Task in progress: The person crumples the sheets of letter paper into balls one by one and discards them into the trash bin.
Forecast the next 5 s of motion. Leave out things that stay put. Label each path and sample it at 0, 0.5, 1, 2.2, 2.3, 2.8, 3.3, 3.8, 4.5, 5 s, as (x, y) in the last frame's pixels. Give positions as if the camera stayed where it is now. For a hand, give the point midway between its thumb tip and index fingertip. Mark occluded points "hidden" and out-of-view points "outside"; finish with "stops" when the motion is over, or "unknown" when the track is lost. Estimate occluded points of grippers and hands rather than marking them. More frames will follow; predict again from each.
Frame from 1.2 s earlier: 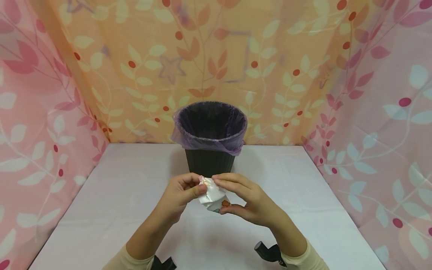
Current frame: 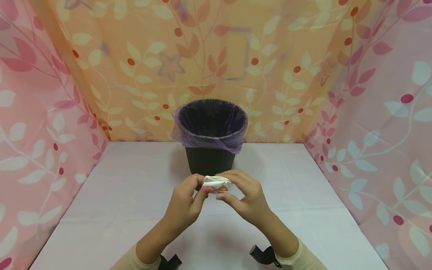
white printed letter paper: (216, 184) (217, 192) (223, 183) (213, 185) (214, 183) (216, 181) (218, 174) (220, 172) (221, 166) (224, 150)
left hand: (211, 189) (215, 192) (217, 186) (213, 190) (216, 188) (215, 188) (203, 168) (185, 130) (186, 120) unknown
right hand: (215, 190) (217, 197) (224, 189) (216, 192) (218, 189) (218, 189) (223, 180) (225, 178) (226, 171) (229, 153)

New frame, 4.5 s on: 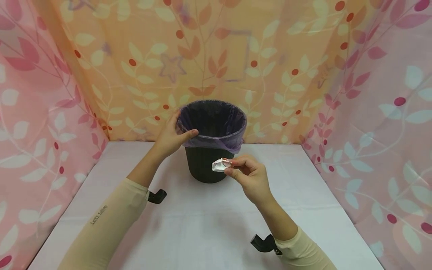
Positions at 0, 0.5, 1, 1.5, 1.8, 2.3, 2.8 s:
white printed letter paper: (221, 165) (224, 149) (226, 115) (221, 99) (215, 98) (216, 98) hidden
right hand: (226, 170) (229, 152) (231, 118) (224, 100) stops

